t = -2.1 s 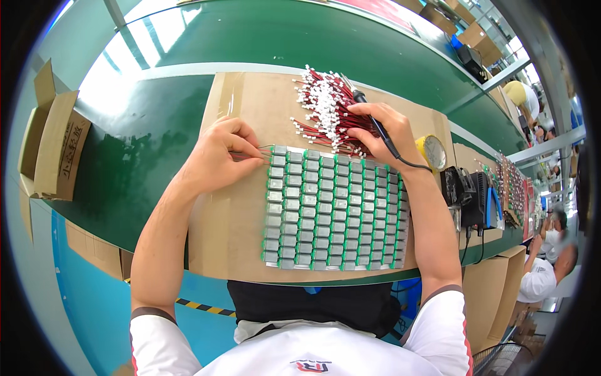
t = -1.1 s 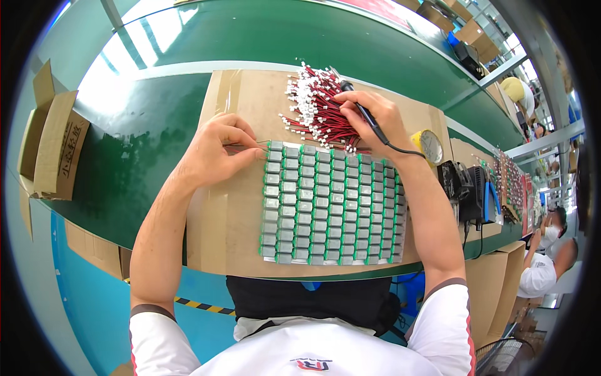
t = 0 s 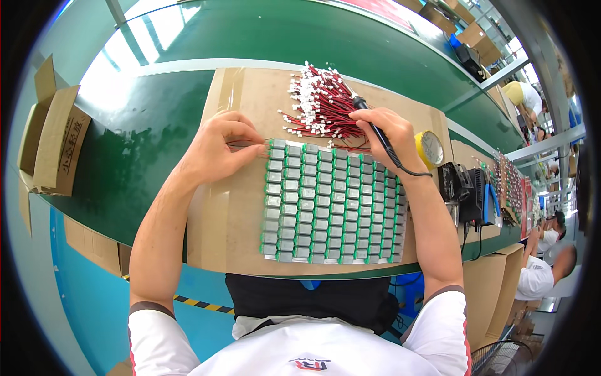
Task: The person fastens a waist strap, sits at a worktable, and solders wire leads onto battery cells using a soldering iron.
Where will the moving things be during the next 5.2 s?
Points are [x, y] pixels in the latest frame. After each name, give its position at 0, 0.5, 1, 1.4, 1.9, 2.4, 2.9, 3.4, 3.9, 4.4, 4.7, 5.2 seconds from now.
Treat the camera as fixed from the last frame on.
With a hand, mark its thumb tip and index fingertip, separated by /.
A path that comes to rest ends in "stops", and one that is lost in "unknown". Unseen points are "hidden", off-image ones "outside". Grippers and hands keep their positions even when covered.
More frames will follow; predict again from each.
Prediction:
black soldering iron: [373, 125] [387, 109] [316, 149] [319, 150] [323, 154] [346, 167] [331, 177] stops
red and black wire lead with white plug: [346, 117] [346, 108] [263, 151] [262, 154] stops
left hand: [257, 149]/[260, 143] [256, 135]/[256, 124] [274, 160]/[278, 147] [272, 158]/[270, 156] [265, 163]/[265, 161] [248, 162]/[243, 162] stops
right hand: [360, 122]/[358, 114] [366, 110]/[369, 100] [296, 157]/[291, 143] [295, 158]/[291, 142] [305, 155]/[296, 136] [348, 171]/[338, 148] [335, 186]/[327, 162] [334, 186]/[325, 164] [333, 187]/[324, 165] [333, 187]/[324, 164] [336, 186]/[327, 163] [338, 184]/[329, 161]

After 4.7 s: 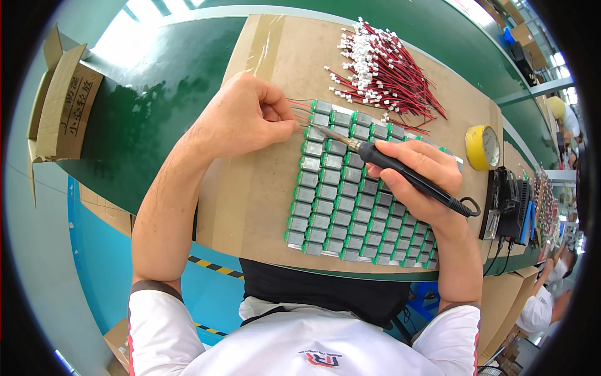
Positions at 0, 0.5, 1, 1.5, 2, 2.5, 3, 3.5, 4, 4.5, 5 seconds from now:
black soldering iron: [383, 161] [386, 159] [388, 157] [388, 161] [387, 165] [385, 165] [383, 165] [385, 163] [440, 123] [448, 92] [429, 95]

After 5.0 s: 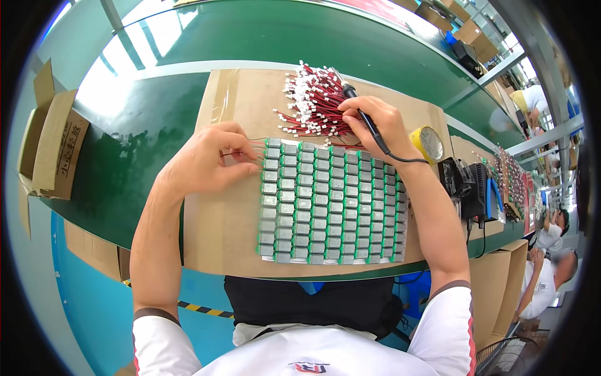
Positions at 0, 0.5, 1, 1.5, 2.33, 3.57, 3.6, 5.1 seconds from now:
black soldering iron: [362, 115] [373, 102] [319, 134] [311, 146] [315, 154] [328, 187] stops
red and black wire lead with white plug: [331, 111] [332, 102] [261, 156] [261, 164] [257, 167] [238, 174] stops
left hand: [249, 169]/[250, 162] [249, 133]/[245, 118] [271, 162]/[273, 152] [268, 168]/[272, 155] [270, 176]/[273, 168] [251, 173]/[246, 172] stops
right hand: [349, 116]/[346, 107] [351, 109]/[349, 94] [296, 155]/[289, 130] [295, 165]/[284, 143] [288, 167]/[287, 153] [333, 193]/[321, 171] stops

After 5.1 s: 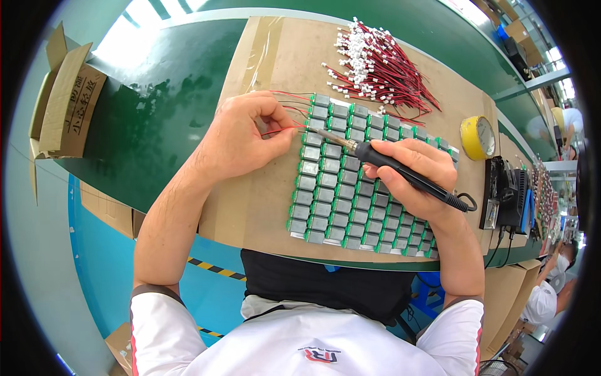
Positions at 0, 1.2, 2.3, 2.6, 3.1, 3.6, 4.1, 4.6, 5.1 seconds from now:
black soldering iron: [380, 160] [331, 128] [383, 169] [376, 173] [373, 173] [372, 173] [387, 166] [450, 100] [438, 99]
left hand: [287, 134]/[282, 131] [291, 133]/[286, 127] [287, 141]/[276, 139] stops
right hand: [385, 169]/[377, 141] [316, 129]/[305, 118] [389, 178]/[375, 148] [385, 182]/[369, 153] [381, 182]/[367, 156] [382, 183]/[367, 157] [393, 176]/[379, 146] [430, 91]/[430, 77] [421, 94]/[418, 81]

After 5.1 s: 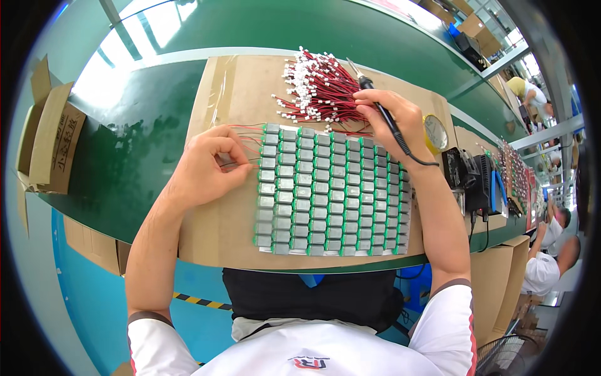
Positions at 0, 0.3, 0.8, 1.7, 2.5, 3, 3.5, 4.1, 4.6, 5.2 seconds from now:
black soldering iron: [380, 107] [382, 107] [312, 158] [304, 161] [329, 185] [327, 186] [326, 186] [329, 185] [334, 174] [283, 162]
red and black wire lead with white plug: [342, 100] [336, 100] [241, 162] [243, 167] [233, 171] [232, 171] [232, 171] [232, 171] [232, 172] [237, 169]
left hand: [244, 167]/[237, 170] [244, 168]/[239, 167] [248, 164]/[246, 153] [258, 175]/[257, 169] [239, 171]/[234, 171] [239, 171]/[234, 170] [239, 172]/[234, 171] stops
right hand: [364, 106]/[360, 95] [363, 105]/[359, 92] [295, 164]/[285, 151] [282, 171]/[278, 157] [328, 196]/[322, 170] [330, 194]/[320, 169] [330, 194]/[319, 170] [334, 192]/[322, 168] [332, 183]/[321, 157] [269, 164]/[257, 156]

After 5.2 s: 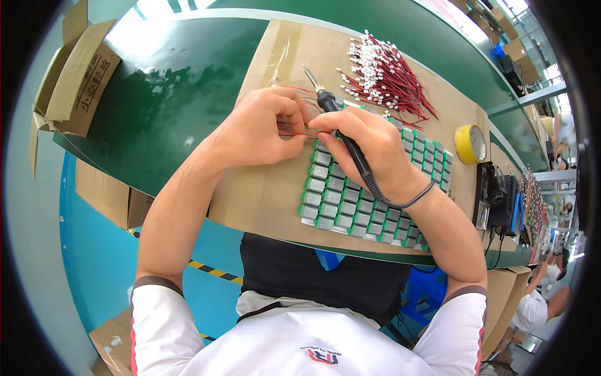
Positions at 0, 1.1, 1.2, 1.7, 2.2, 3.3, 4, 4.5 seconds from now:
black soldering iron: [345, 136] [386, 179] [383, 180] [377, 180] [376, 182] [390, 174] [433, 99] [442, 101]
right hand: [327, 135]/[320, 123] [388, 187]/[378, 157] [386, 186]/[375, 159] [380, 191]/[371, 163] [379, 189]/[370, 163] [390, 181]/[383, 152] [418, 95]/[424, 83] [430, 101]/[432, 83]

